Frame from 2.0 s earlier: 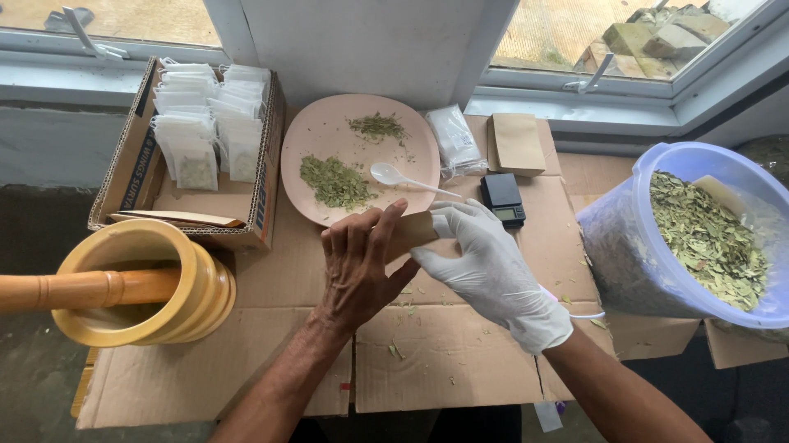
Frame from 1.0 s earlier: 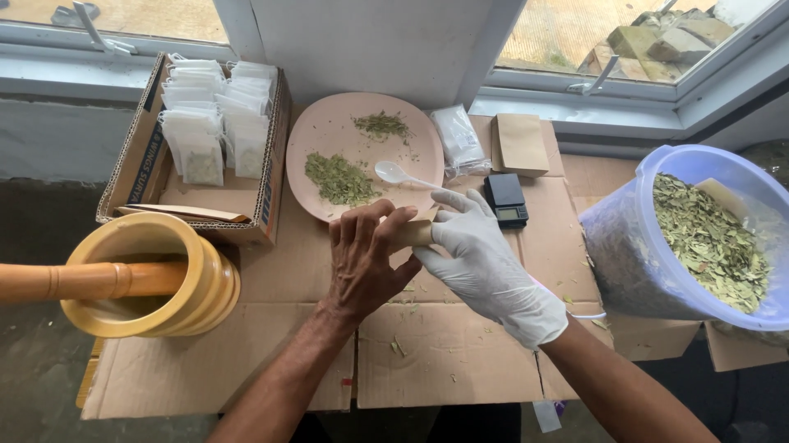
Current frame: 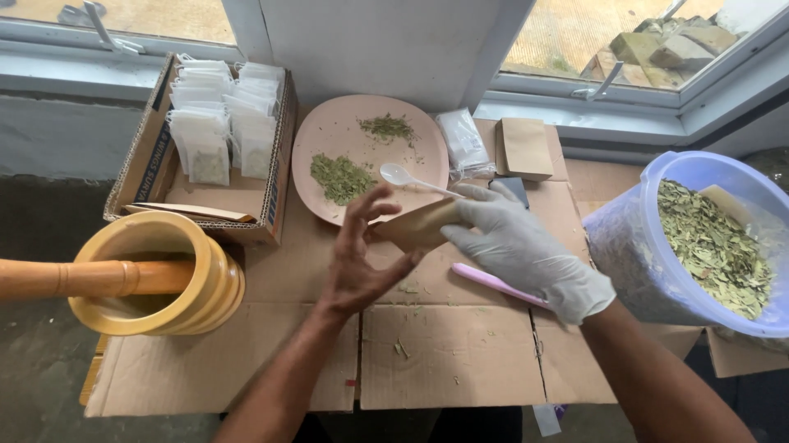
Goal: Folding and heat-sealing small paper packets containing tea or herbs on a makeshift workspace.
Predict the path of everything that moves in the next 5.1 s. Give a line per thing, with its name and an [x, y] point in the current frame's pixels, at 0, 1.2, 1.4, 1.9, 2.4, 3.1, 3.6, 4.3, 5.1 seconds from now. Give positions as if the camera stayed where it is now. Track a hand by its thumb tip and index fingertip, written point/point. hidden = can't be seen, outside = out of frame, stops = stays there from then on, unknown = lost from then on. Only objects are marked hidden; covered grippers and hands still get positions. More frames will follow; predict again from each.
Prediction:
left hand: [421, 252]/[381, 183] [396, 233]/[400, 233] [395, 228]/[397, 232] [379, 242]/[385, 239] [401, 237]/[406, 230] [391, 240]/[390, 256] [384, 240]/[398, 239] [383, 239]/[396, 242] [397, 249]/[411, 235]
right hand: [439, 233]/[429, 223] [430, 233]/[422, 220] [427, 233]/[427, 218] [461, 200]/[445, 205] [464, 209]/[464, 187] [478, 217]/[470, 218] [476, 202]/[459, 163] [463, 235]/[441, 220] [468, 188]/[445, 184]

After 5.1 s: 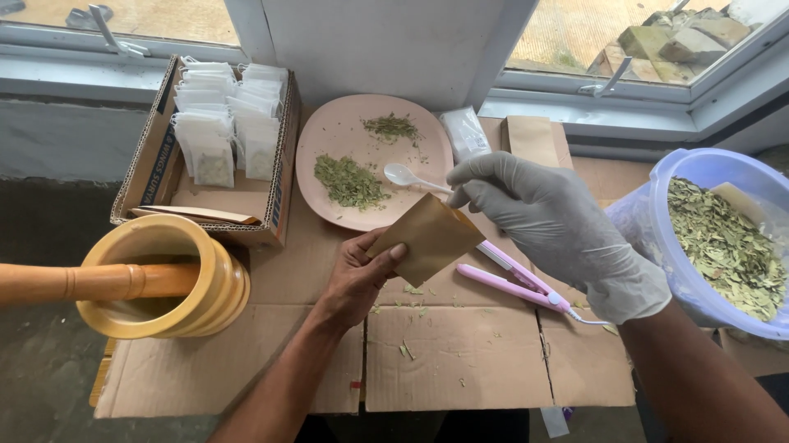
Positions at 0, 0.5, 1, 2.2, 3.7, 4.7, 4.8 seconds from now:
brown paper packet: [428, 239] [416, 232] [430, 244] [437, 250] [421, 252] [417, 265] [414, 265]
left hand: [400, 250]/[414, 236] [389, 244]/[400, 223] [402, 259]/[409, 232] [416, 267]/[425, 237] [402, 241]/[408, 225] [423, 237]/[423, 238] [418, 236]/[419, 238]
right hand: [470, 189]/[448, 185] [569, 140]/[552, 135] [482, 223]/[473, 226] [477, 208]/[453, 216] [464, 229]/[454, 212] [444, 238]/[444, 242] [438, 247]/[440, 243]

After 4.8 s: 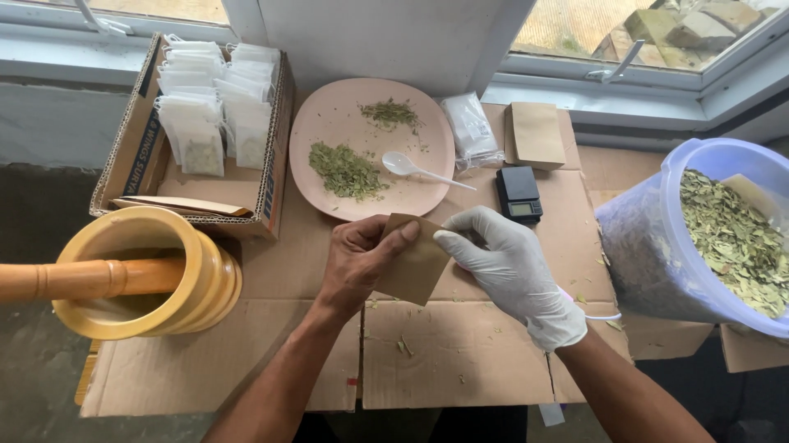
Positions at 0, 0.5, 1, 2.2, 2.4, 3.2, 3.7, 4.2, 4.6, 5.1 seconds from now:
brown paper packet: [413, 261] [414, 262] [413, 261] [427, 253] [433, 252] [439, 265] stops
pink heat-sealing iron: [518, 278] [518, 278] [518, 278] [544, 245] [560, 259] [495, 254] [493, 252] [495, 243] stops
left hand: [418, 231]/[418, 233] [426, 229]/[427, 227] [421, 226]/[422, 225] [421, 232]/[421, 228] [423, 240]/[427, 232] [434, 245]/[439, 238] [430, 247]/[438, 238] [437, 257]/[442, 247] stops
right hand: [439, 242]/[441, 238] [435, 242]/[439, 230] [442, 237]/[443, 237] [523, 255]/[528, 233] [491, 273]/[495, 233] [464, 276]/[471, 237] [469, 271]/[474, 242] [478, 256]/[482, 235] [475, 249]/[476, 235] [475, 246]/[474, 233]

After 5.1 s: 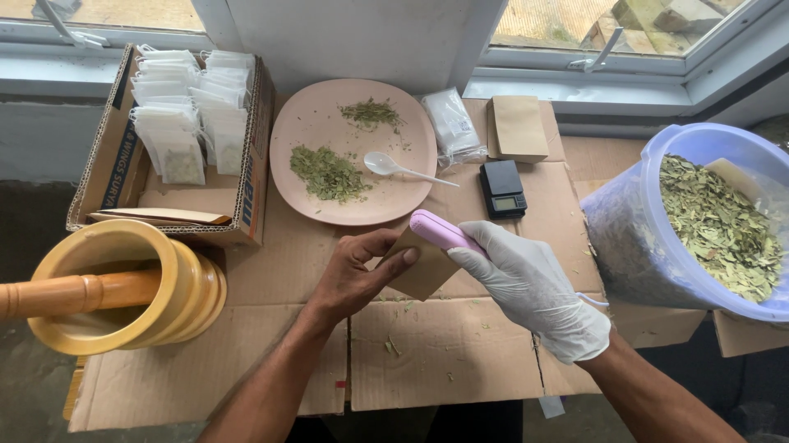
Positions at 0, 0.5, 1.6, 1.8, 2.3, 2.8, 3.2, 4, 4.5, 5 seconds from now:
brown paper packet: [420, 266] [421, 265] [422, 266] [421, 266] [419, 270] [418, 270] [417, 258] [158, 109] [185, 202] [203, 210]
pink heat-sealing iron: [452, 239] [451, 238] [452, 239] [451, 239] [448, 243] [447, 244] [485, 229] [509, 254] stops
left hand: [417, 256]/[421, 250] [416, 255]/[422, 250] [417, 255]/[421, 250] [417, 255]/[421, 252] [417, 258]/[421, 253] [417, 257]/[422, 253] [411, 252]/[414, 247] [122, 91]/[147, 100] [168, 188]/[161, 196] [149, 201]/[200, 211]
right hand: [455, 244]/[455, 230] [456, 245]/[456, 231] [455, 245]/[455, 233] [454, 244]/[453, 232] [452, 248]/[452, 237] [449, 251]/[449, 237] [484, 244]/[483, 219] [507, 273]/[510, 237] stops

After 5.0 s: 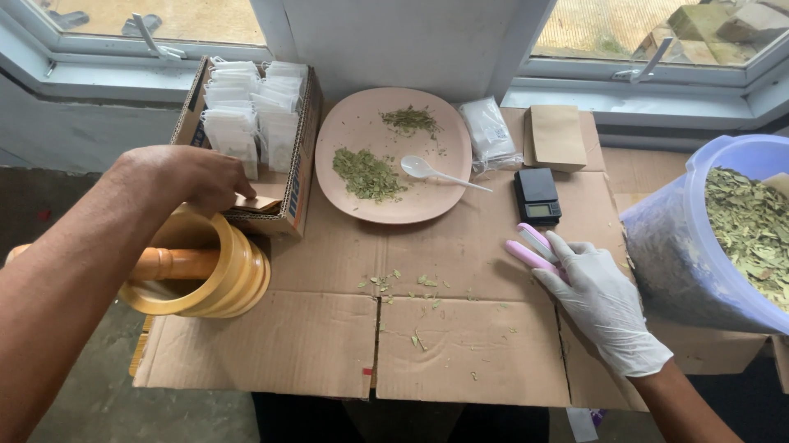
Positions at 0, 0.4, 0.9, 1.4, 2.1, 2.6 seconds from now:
left hand: [213, 189]/[253, 202] [230, 184]/[260, 209] [228, 189]/[259, 209] [232, 189]/[267, 205] [237, 191]/[266, 198] [250, 193]/[272, 196]
right hand: [538, 271]/[543, 236] [537, 271]/[549, 234] [531, 272]/[544, 236] [522, 283]/[551, 228] [512, 266]/[544, 246] [507, 258]/[542, 253]

